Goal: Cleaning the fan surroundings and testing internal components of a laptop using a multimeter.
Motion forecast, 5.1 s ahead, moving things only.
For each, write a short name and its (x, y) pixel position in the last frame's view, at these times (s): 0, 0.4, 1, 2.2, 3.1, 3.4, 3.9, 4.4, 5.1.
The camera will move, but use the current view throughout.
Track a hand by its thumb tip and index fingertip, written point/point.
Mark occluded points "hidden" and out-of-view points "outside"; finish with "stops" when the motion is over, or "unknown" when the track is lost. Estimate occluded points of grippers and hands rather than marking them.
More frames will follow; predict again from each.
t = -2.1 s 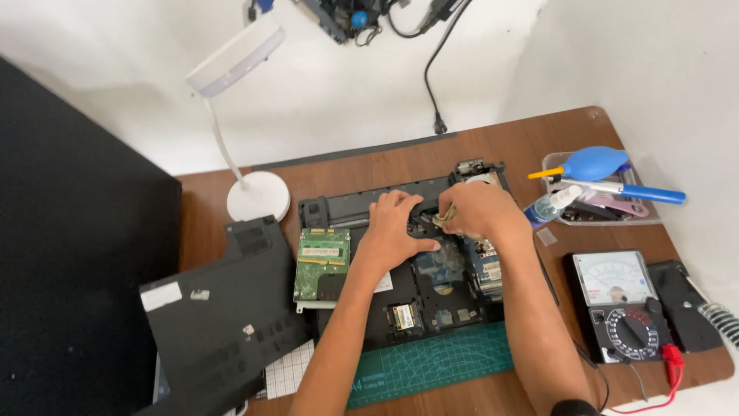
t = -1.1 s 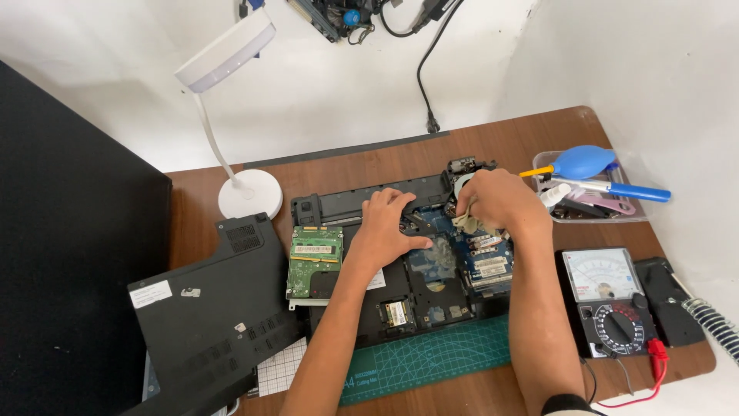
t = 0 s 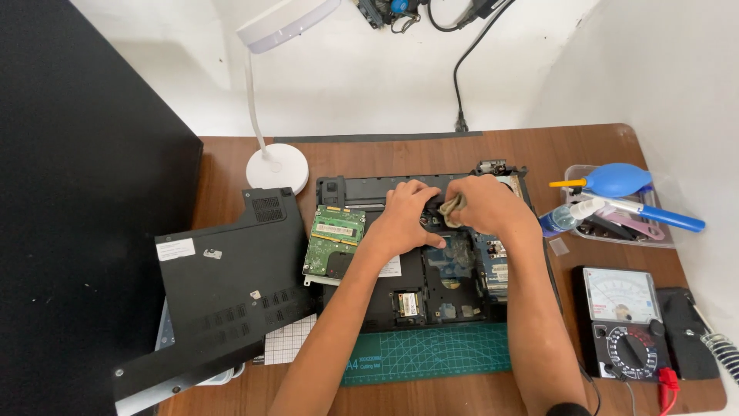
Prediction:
small beige cleaning cloth: (451, 209) (446, 205) (447, 206) (450, 212) (451, 217) (462, 219) (457, 211) (465, 223) (461, 217)
right hand: (452, 214)/(449, 201) (440, 214)/(448, 200) (443, 202)/(444, 190) (450, 218)/(443, 202) (468, 210)/(440, 199) (470, 207)/(453, 213) (457, 214)/(451, 202) (474, 223)/(470, 218) (471, 213)/(459, 206)

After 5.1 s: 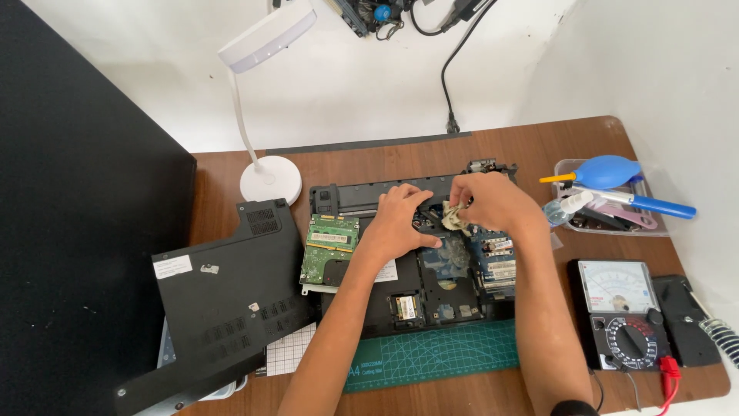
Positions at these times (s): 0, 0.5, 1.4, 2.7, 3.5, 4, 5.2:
small beige cleaning cloth: (454, 217) (450, 223) (469, 229) (450, 210) (461, 194) (450, 217) (447, 216)
right hand: (463, 213)/(452, 207) (457, 231)/(459, 227) (477, 238)/(455, 222) (453, 205)/(451, 211) (471, 193)/(463, 176) (449, 236)/(444, 211) (453, 202)/(442, 205)

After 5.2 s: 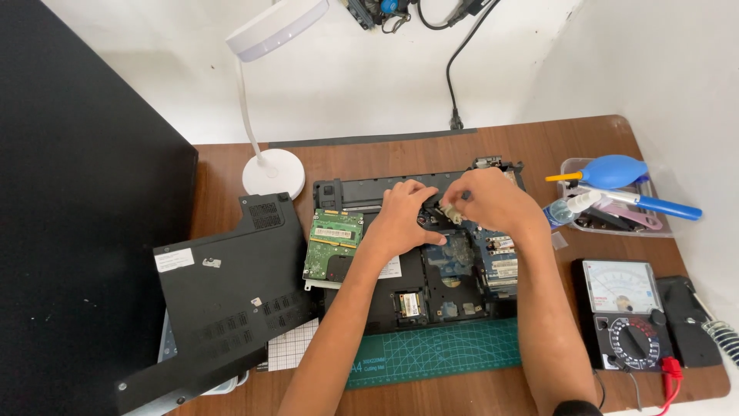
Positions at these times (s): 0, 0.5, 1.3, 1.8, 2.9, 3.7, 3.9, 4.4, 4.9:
small beige cleaning cloth: (451, 213) (448, 205) (469, 219) (458, 214) (449, 219) (452, 217) (452, 204) (449, 202) (439, 209)
left hand: (440, 243)/(434, 195) (438, 241)/(433, 195) (440, 242)/(435, 195) (439, 241)/(434, 194) (438, 242)/(434, 195) (438, 243)/(433, 195) (440, 243)/(433, 196) (440, 243)/(435, 196) (450, 229)/(442, 197)
right hand: (457, 199)/(446, 202) (449, 211)/(439, 199) (472, 228)/(478, 224) (467, 218)/(457, 210) (453, 221)/(451, 214) (454, 224)/(449, 211) (453, 211)/(439, 191) (460, 210)/(439, 183) (444, 216)/(449, 203)

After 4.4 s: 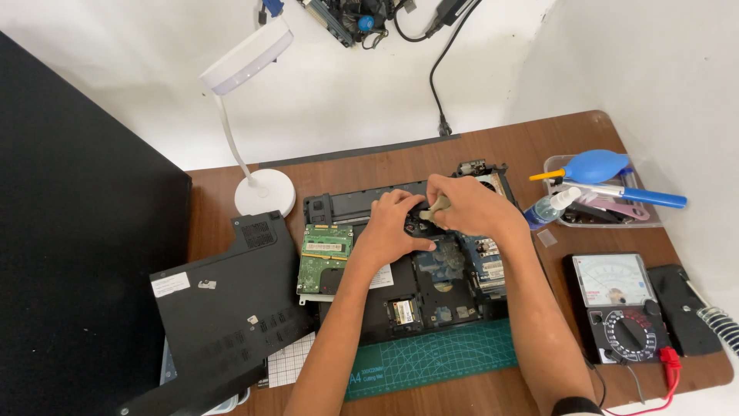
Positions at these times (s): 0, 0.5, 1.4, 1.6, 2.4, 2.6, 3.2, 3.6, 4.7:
left hand: (430, 249)/(422, 203) (437, 235)/(428, 204) (432, 208)/(432, 221) (430, 212)/(429, 226) (438, 221)/(408, 229) (431, 217)/(412, 224) (438, 224)/(427, 187) (424, 208)/(431, 200) (434, 213)/(417, 215)
right hand: (446, 215)/(425, 190) (430, 222)/(434, 210) (434, 214)/(431, 209) (434, 206)/(427, 197) (435, 203)/(445, 203) (439, 196)/(441, 192) (442, 196)/(441, 194) (446, 220)/(430, 209) (441, 218)/(426, 197)

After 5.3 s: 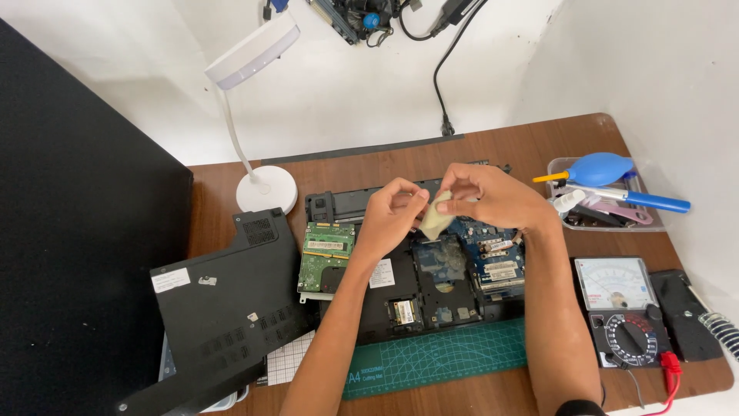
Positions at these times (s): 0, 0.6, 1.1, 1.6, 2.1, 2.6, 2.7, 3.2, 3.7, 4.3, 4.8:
small beige cleaning cloth: (436, 216) (439, 214) (441, 211) (436, 203) (429, 198) (434, 199) (436, 201) (431, 196) (436, 209) (442, 216) (438, 215)
left hand: (428, 193)/(426, 197) (436, 217)/(436, 206) (441, 229)/(434, 212) (430, 212)/(428, 202) (424, 207)/(425, 196) (426, 214)/(427, 199) (425, 216)/(429, 200) (428, 201)/(430, 185) (426, 210)/(427, 204) (413, 198)/(416, 200) (412, 198)/(413, 203)
right hand: (440, 207)/(439, 197) (450, 210)/(438, 200) (446, 215)/(435, 193) (431, 204)/(426, 197) (430, 205)/(421, 192) (438, 191)/(431, 183) (440, 191)/(434, 183) (431, 209)/(427, 193) (434, 216)/(424, 206) (439, 218)/(432, 219) (439, 211)/(434, 210)

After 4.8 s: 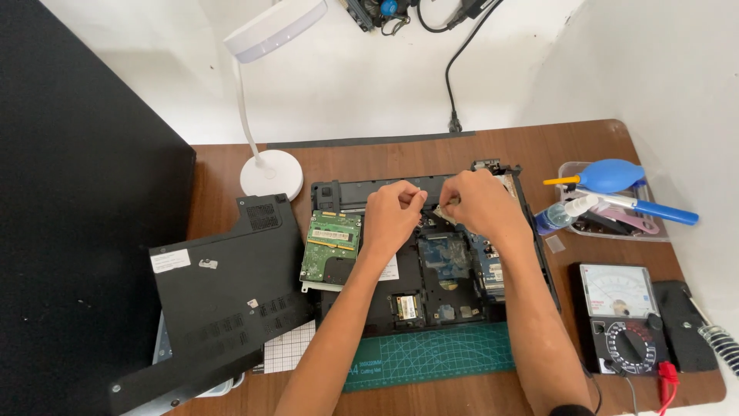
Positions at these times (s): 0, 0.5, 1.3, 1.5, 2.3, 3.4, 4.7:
right hand: (447, 207)/(442, 207) (458, 208)/(447, 200) (456, 210)/(453, 214) (457, 208)/(453, 219) (455, 210)/(448, 217) (459, 220)/(451, 219) (437, 228)/(436, 222)

